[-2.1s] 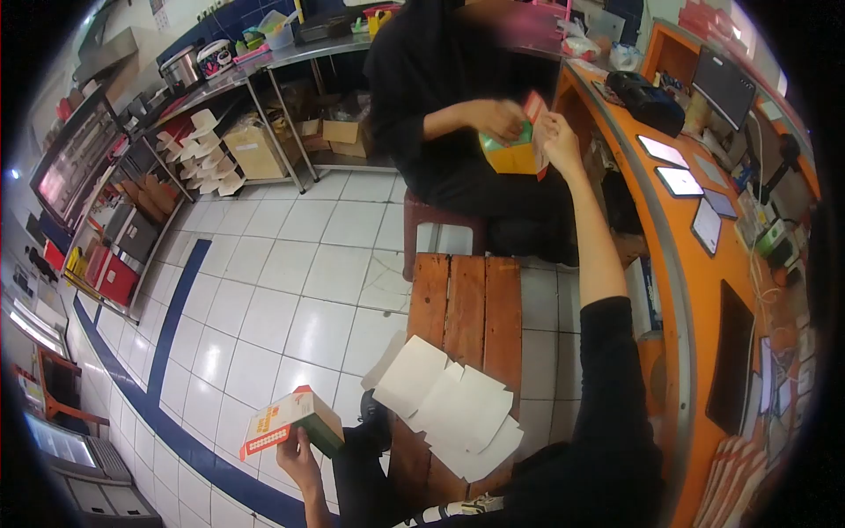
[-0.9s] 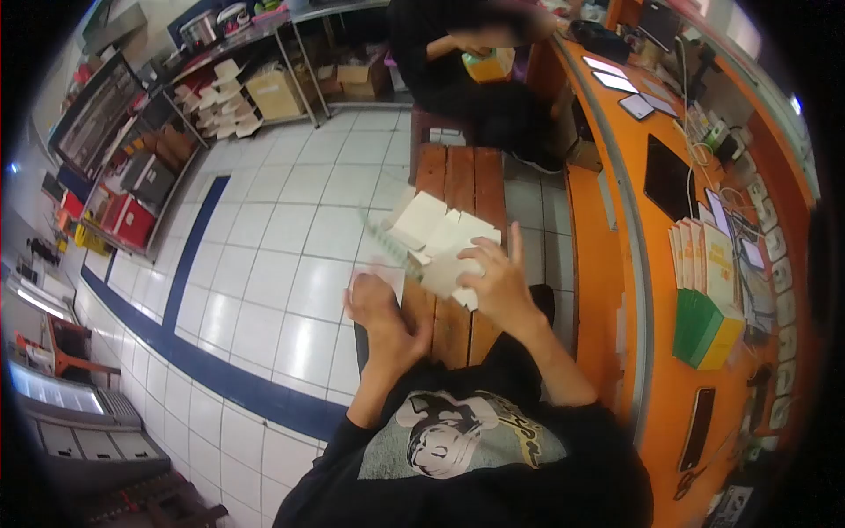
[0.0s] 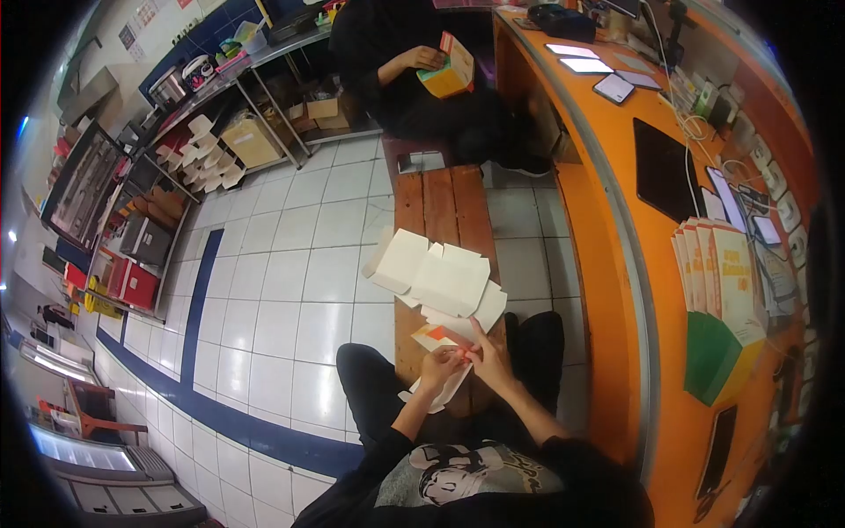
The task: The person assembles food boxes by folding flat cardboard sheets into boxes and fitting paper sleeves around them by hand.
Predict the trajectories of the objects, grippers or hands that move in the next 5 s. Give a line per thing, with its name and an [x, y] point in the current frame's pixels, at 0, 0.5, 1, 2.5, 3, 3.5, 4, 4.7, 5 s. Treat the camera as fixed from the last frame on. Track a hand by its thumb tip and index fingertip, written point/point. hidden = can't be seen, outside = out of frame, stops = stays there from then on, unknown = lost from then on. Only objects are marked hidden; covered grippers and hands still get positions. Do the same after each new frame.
cardboard box blank with yellow end flap: [444, 362] [444, 371] [444, 375] [425, 281] [418, 272] [423, 266] [398, 310] [445, 314] [446, 347]
left hand: [461, 352]/[460, 349] [456, 357]/[456, 352] [458, 356]/[453, 350] [405, 203]/[403, 200] [408, 165]/[407, 162] [419, 192]/[413, 188] [398, 351]/[404, 352] [420, 354]/[410, 351] [460, 400]/[458, 394]
right hand: [472, 352]/[474, 318] [464, 352]/[464, 330] [454, 369]/[460, 338] [413, 194]/[414, 186] [417, 151]/[418, 144] [427, 187]/[425, 178] [415, 362]/[402, 331] [488, 325]/[483, 305] [466, 344]/[460, 328]

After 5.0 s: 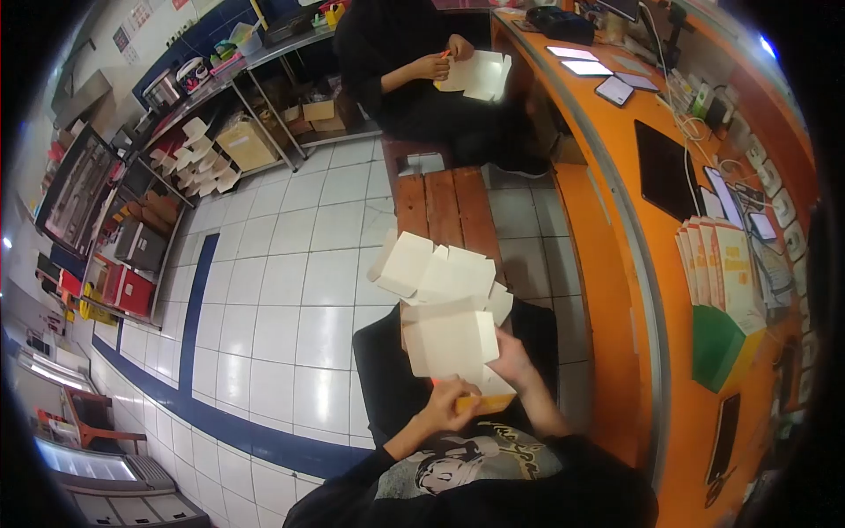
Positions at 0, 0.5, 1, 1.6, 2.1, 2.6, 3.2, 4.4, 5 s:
assembled yellow, green and white food box: [733, 308] [733, 308] [733, 308] [733, 308] [733, 308] [733, 308] [733, 308] [701, 348] [713, 348]
cardboard box blank with yellow end flap: [452, 348] [463, 356] [457, 365] [457, 362] [459, 359] [457, 359] [448, 354] [474, 380] [474, 380]
stack of nested food boxes: [717, 302] [717, 302] [717, 302] [717, 302] [717, 302] [717, 302] [717, 302] [694, 342] [699, 347]
left hand: [477, 400]/[475, 394] [420, 334]/[433, 330] [440, 339]/[447, 340] [440, 341]/[438, 344] [444, 339]/[443, 341] [439, 339]/[437, 340] [429, 335]/[426, 331] [527, 287]/[513, 249] [723, 295]/[710, 259]
right hand: [480, 344]/[473, 329] [482, 335]/[477, 333] [466, 340]/[467, 336] [462, 341]/[466, 337] [463, 338]/[466, 337] [479, 335]/[480, 329] [693, 279]/[706, 258] [691, 326]/[699, 303] [695, 325]/[727, 285]

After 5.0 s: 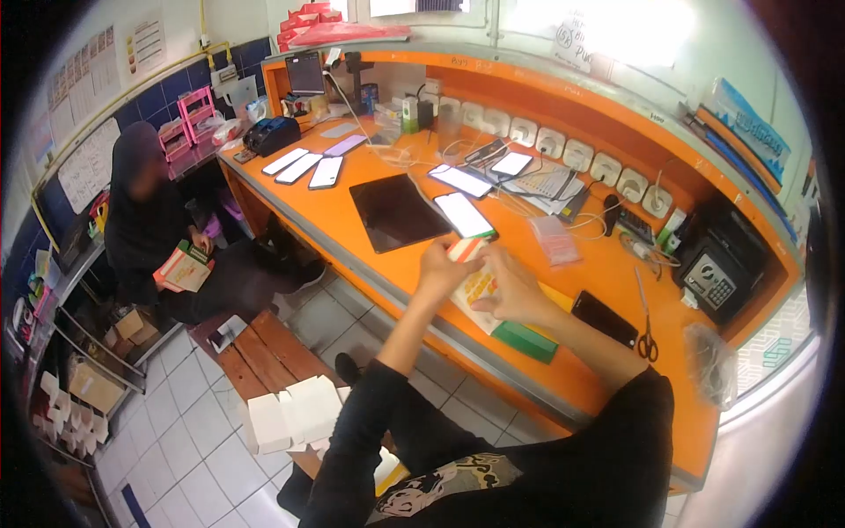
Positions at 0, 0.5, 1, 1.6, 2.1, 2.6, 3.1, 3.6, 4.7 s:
assembled yellow, green and white food box: [506, 306] [518, 305] [507, 305] [492, 298] [497, 299] [505, 285] stops
stack of nested food boxes: [502, 310] [514, 311] [503, 310] [488, 302] [493, 302] [492, 292] stops
left hand: [482, 266]/[455, 251] [487, 272]/[475, 251] [471, 275]/[459, 259] [448, 268]/[434, 249] [458, 264]/[444, 243] [376, 272]/[374, 245] [206, 500]/[197, 492] [141, 525]/outside [202, 439]/[194, 432]
right hand: [476, 307]/[479, 258] [501, 261]/[489, 237] [502, 235]/[501, 226] [469, 310]/[468, 296] [474, 300]/[477, 285] [273, 496]/[263, 481] outside outside outside

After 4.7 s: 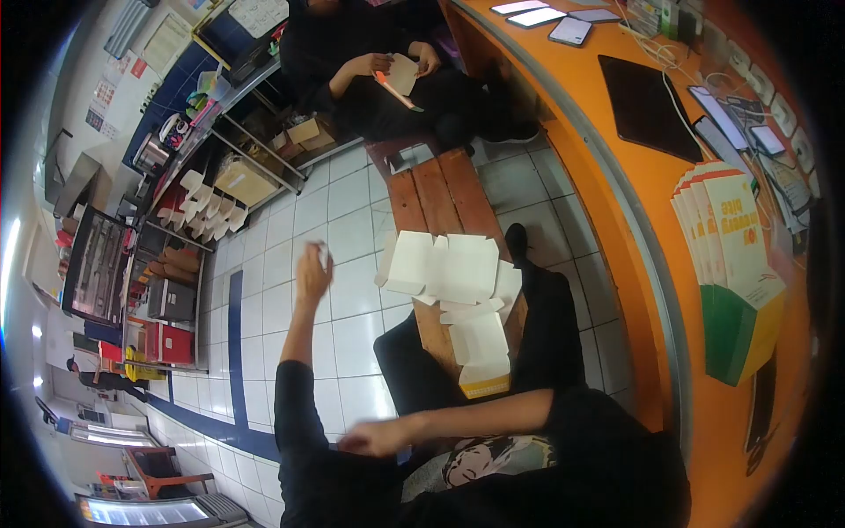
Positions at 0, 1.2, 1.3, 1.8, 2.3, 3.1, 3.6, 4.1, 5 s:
left hand: [326, 256]/[320, 246] [369, 363]/[367, 354] [368, 362]/[366, 354] [375, 351]/[374, 341] [379, 346]/[378, 340] [370, 363]/[373, 347] [330, 365]/[331, 350] unknown
right hand: [349, 459]/[348, 459] [347, 472]/[346, 459] [339, 465]/[336, 457] [323, 448]/[312, 447] [337, 437]/[332, 430] [343, 469]/[342, 453] [325, 492]/[331, 492] unknown

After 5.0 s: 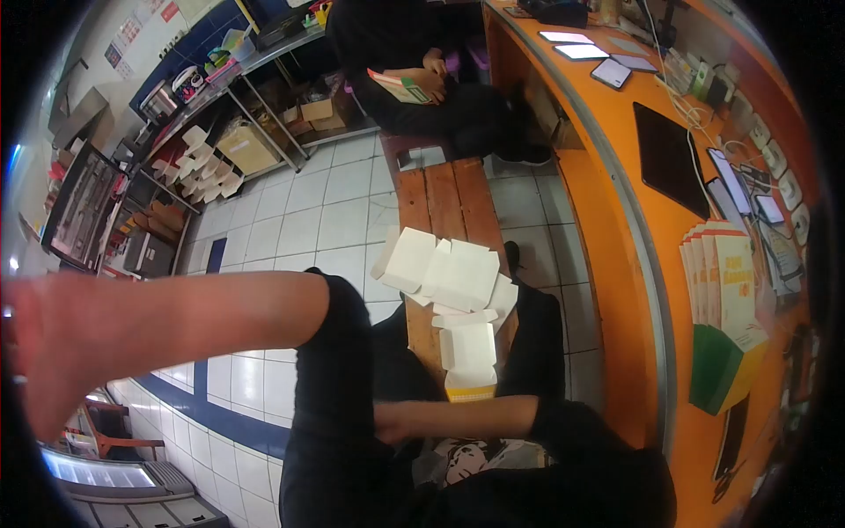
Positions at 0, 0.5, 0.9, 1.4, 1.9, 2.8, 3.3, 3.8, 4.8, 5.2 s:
right hand: [340, 397]/[327, 408] [336, 442]/[326, 460] [331, 487]/[315, 493] [338, 511]/[311, 508] [385, 457]/[342, 440] [406, 359]/[399, 356] [552, 248]/[551, 245] [557, 240]/[558, 238] [514, 180]/[515, 175] [533, 214]/[534, 207]

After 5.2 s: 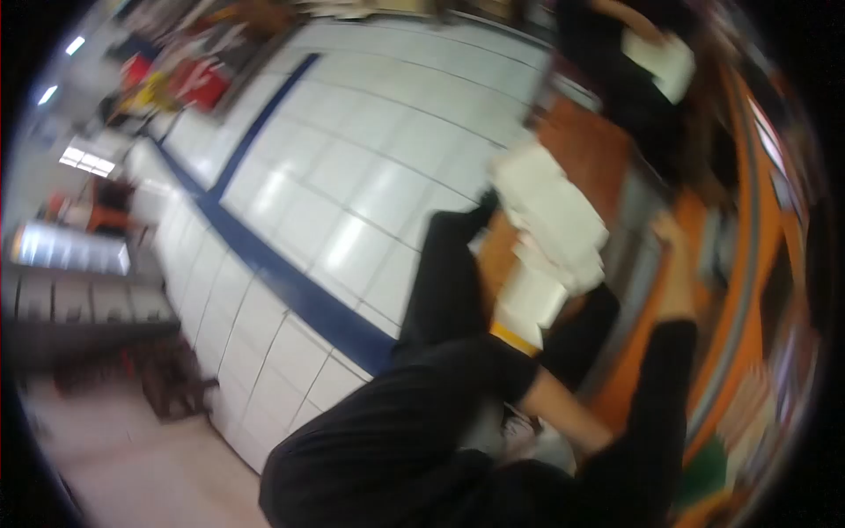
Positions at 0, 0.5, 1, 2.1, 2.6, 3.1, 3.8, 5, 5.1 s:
left hand: [619, 450]/[619, 452] [644, 409]/[646, 404] [649, 398]/[652, 392] [625, 367]/[628, 358] [644, 362]/[646, 341] [665, 444]/[672, 426] outside [608, 498]/[601, 493] [621, 463]/[611, 463]
right hand: [651, 225]/[654, 221] [650, 230]/[652, 229] [603, 296]/[607, 291] [633, 258]/[630, 256] [608, 308]/[610, 302] [640, 305]/[639, 301] [621, 323]/[623, 312] [654, 245]/[650, 238] [650, 226]/[647, 220]

